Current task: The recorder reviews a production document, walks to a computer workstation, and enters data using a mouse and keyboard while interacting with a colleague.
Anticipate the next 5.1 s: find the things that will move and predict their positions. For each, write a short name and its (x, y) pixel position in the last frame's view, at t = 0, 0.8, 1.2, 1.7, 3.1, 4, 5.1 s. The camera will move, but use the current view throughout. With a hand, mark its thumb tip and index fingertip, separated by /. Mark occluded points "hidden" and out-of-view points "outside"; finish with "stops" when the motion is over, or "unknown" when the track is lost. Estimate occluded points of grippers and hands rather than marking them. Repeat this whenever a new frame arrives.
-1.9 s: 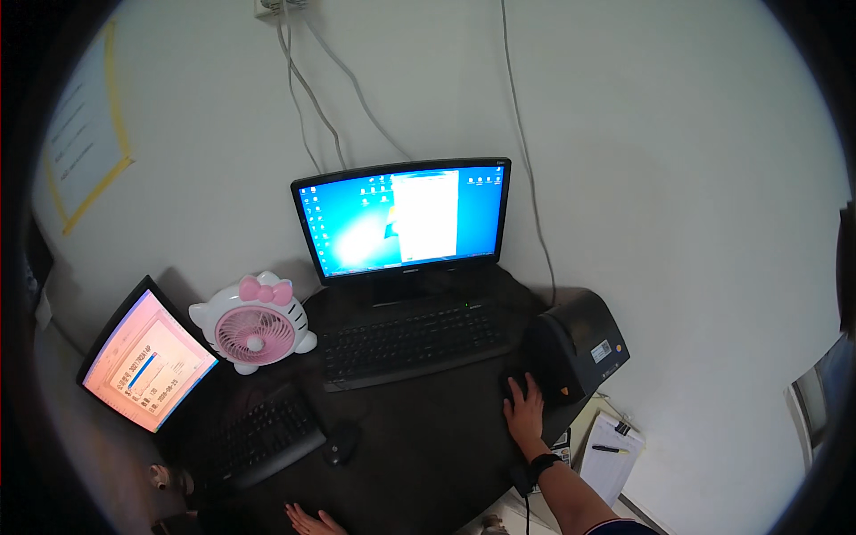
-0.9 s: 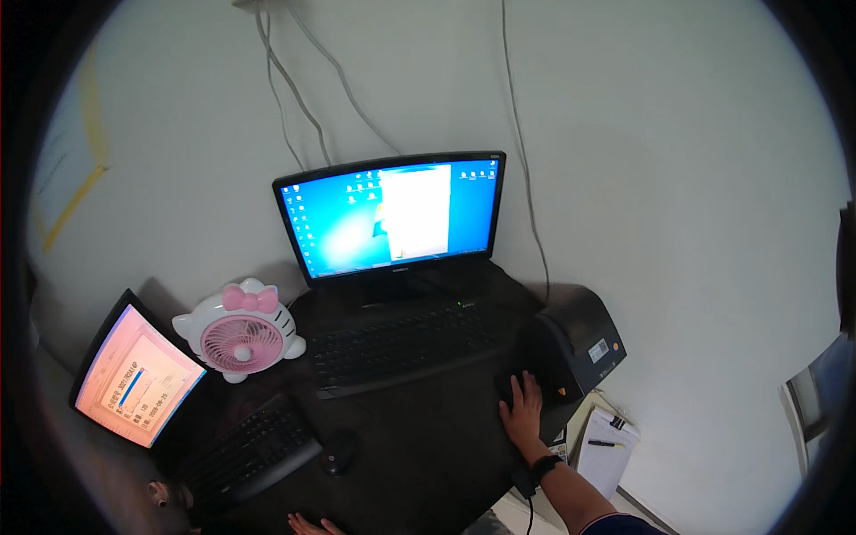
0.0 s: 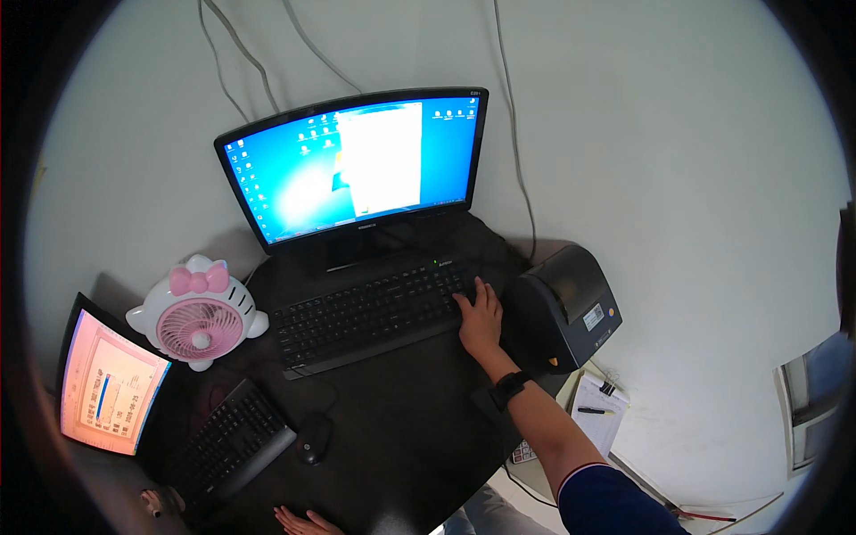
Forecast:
right hand: (469, 313)/(459, 294) (466, 310)/(457, 299) (465, 295)/(460, 287) outside (484, 367)/(492, 338) (482, 372)/(493, 346) (479, 371)/(491, 347)

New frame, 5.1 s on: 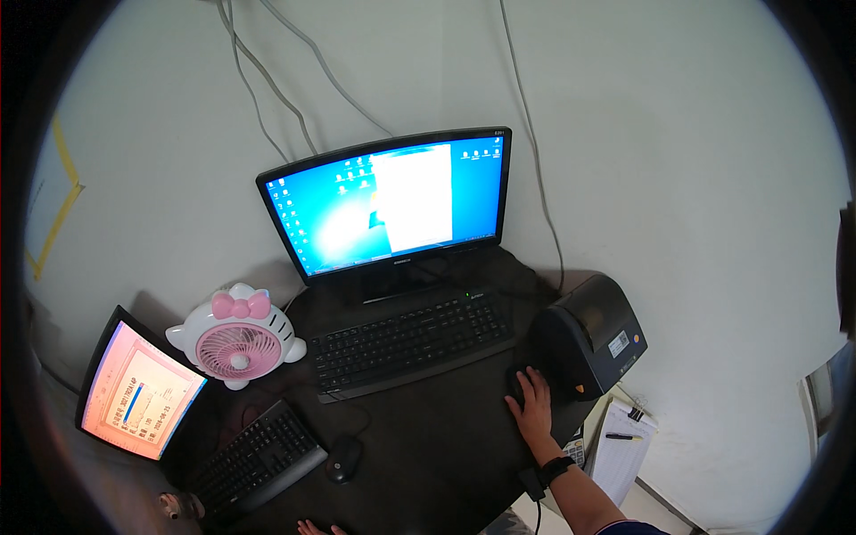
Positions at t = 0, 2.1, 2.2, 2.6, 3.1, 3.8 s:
left hand: (333, 525)/(308, 522) outside outside outside outside outside

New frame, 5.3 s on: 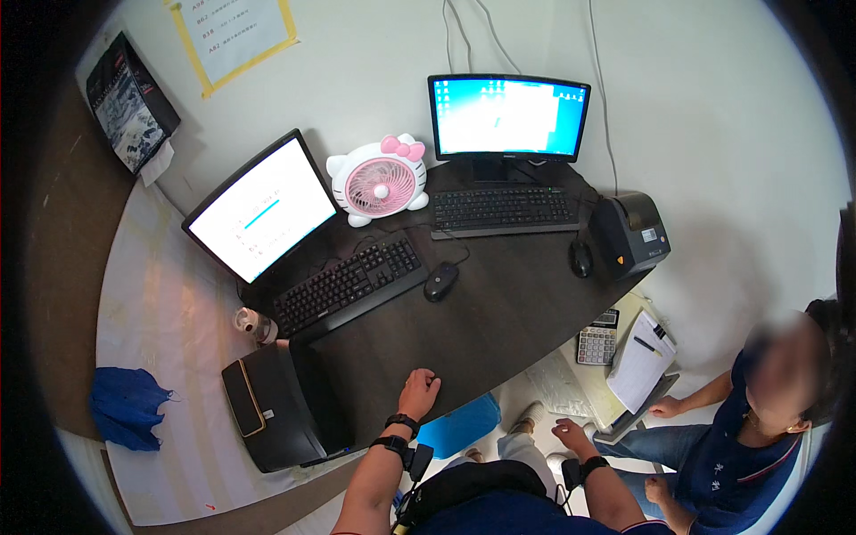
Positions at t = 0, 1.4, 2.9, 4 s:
left hand: (437, 382)/(430, 377) (432, 380)/(425, 376) (429, 371)/(423, 366) (423, 344)/(412, 338)
right hand: (551, 430)/(558, 422) (550, 433)/(556, 425) (553, 438)/(555, 435) (522, 381)/(520, 375)

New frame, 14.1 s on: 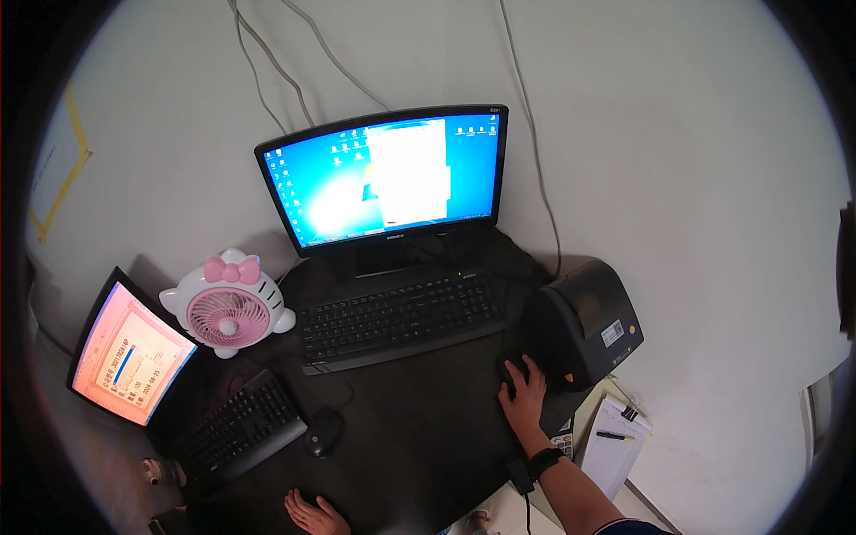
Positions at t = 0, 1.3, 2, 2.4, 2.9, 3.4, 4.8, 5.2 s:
left hand: (320, 496)/(297, 492) (319, 496)/(297, 492) (320, 496)/(298, 492) (320, 496)/(297, 491) (319, 497)/(297, 493) (320, 493)/(292, 486) outside outside
right hand: (507, 387)/(510, 363) (506, 388)/(514, 361) (505, 384)/(513, 361) (505, 382)/(513, 359) (503, 382)/(513, 359) (516, 393)/(527, 370) (403, 430)/(400, 422) (405, 402)/(403, 395)

